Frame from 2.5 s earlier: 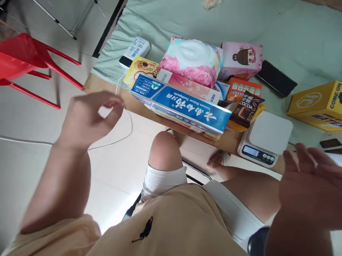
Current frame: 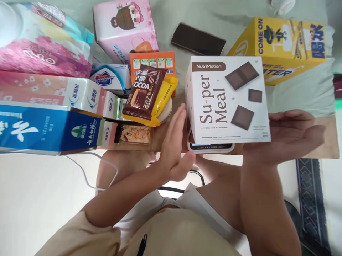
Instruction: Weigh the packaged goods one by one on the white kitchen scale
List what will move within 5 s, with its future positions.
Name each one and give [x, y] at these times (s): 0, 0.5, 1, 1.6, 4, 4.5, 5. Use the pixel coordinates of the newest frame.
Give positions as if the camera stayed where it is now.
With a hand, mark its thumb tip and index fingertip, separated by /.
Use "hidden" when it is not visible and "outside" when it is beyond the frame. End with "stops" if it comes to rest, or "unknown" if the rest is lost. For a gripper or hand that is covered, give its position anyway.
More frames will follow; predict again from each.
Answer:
white Su-per Meal box: [228, 100] [228, 100] [228, 100] [235, 100] outside outside outside
left hand: [191, 150]/[189, 105] [202, 151]/[185, 103] [197, 146]/[181, 103] [204, 150]/[192, 103] outside [117, 47]/[103, 5] [114, 20]/outside
right hand: [326, 122]/[283, 117] [304, 114]/[268, 114] [299, 116]/[264, 114] [281, 127]/[258, 106] [160, 11]/outside [163, 32]/outside [173, 2]/outside

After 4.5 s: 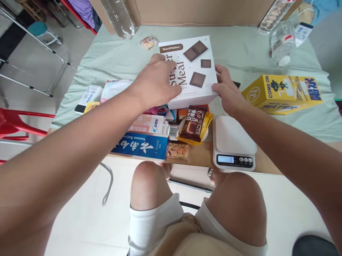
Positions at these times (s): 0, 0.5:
white Su-per Meal box: [189, 71] [196, 73]
left hand: [183, 97]/[175, 76] [190, 89]/[186, 59]
right hand: [207, 87]/[209, 68] [219, 79]/[224, 61]

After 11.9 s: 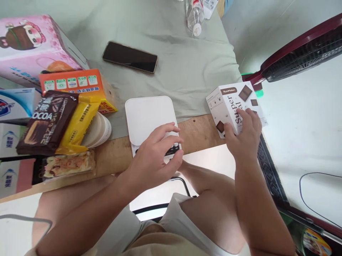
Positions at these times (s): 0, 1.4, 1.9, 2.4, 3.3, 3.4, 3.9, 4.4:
yellow soap packet: [80, 124] [78, 126] [78, 125] [146, 117] [157, 126] [157, 126] [157, 127] [184, 117]
brown cocoa biscuit packet: [48, 122] [50, 118] [58, 121] [39, 122] [42, 125] stops
left hand: [176, 148]/[181, 147] [75, 149]/[57, 116] [73, 148]/[63, 116] [62, 154]/[44, 126] [133, 145]/[136, 126] [132, 144]/[135, 123] [140, 140]/[144, 121] [141, 142]/[144, 122]
right hand: [226, 125]/[235, 111] [83, 135]/[86, 112] [68, 130]/[86, 114] [157, 108]/[167, 107] [180, 125]/[181, 112] [173, 131]/[171, 114] [164, 138]/[158, 118] [182, 127]/[186, 110]

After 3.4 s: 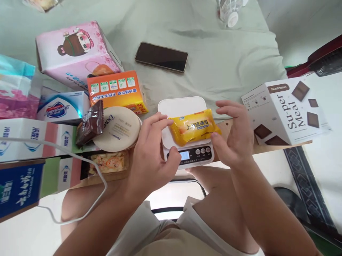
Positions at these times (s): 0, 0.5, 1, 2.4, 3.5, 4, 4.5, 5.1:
yellow soap packet: [194, 127] [193, 128] [224, 117] [220, 131] stops
clear-wrapped pastry snack: [108, 164] [108, 164] [108, 164] [108, 164] [108, 164] [108, 164] [193, 128] [229, 130]
left hand: [168, 146]/[174, 124] [177, 142]/[183, 122] [178, 144]/[184, 123] [95, 221]/[111, 199] [182, 162]/[180, 146] [181, 155]/[183, 141] [184, 156]/[187, 139] [185, 154]/[186, 137]
right hand: [213, 134]/[214, 115] [199, 141]/[194, 119] [219, 129]/[225, 110] [123, 177]/[114, 165] [224, 138]/[228, 114] [216, 134]/[215, 116] [194, 136]/[194, 117] [232, 127]/[231, 107]

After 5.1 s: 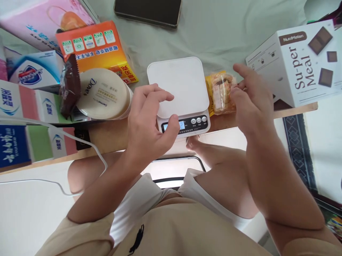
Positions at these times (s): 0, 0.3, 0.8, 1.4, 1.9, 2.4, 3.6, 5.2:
brown cocoa biscuit packet: [70, 85] [70, 85] [70, 85] [70, 85] [64, 90] [101, 91] [170, 92] [225, 83]
left hand: [175, 118]/[174, 99] [177, 119]/[171, 100] [176, 124]/[170, 100] [140, 118]/[138, 94] [67, 124]/[86, 133] [74, 138]/[57, 127] [168, 125]/[176, 116] [222, 119]/[231, 102]
right hand: [229, 92]/[229, 68] [218, 93]/[222, 66] [223, 88]/[230, 62] [160, 83]/[148, 62] [34, 71]/[37, 84] [111, 80]/[95, 88] [226, 94]/[216, 83] [232, 81]/[230, 67]

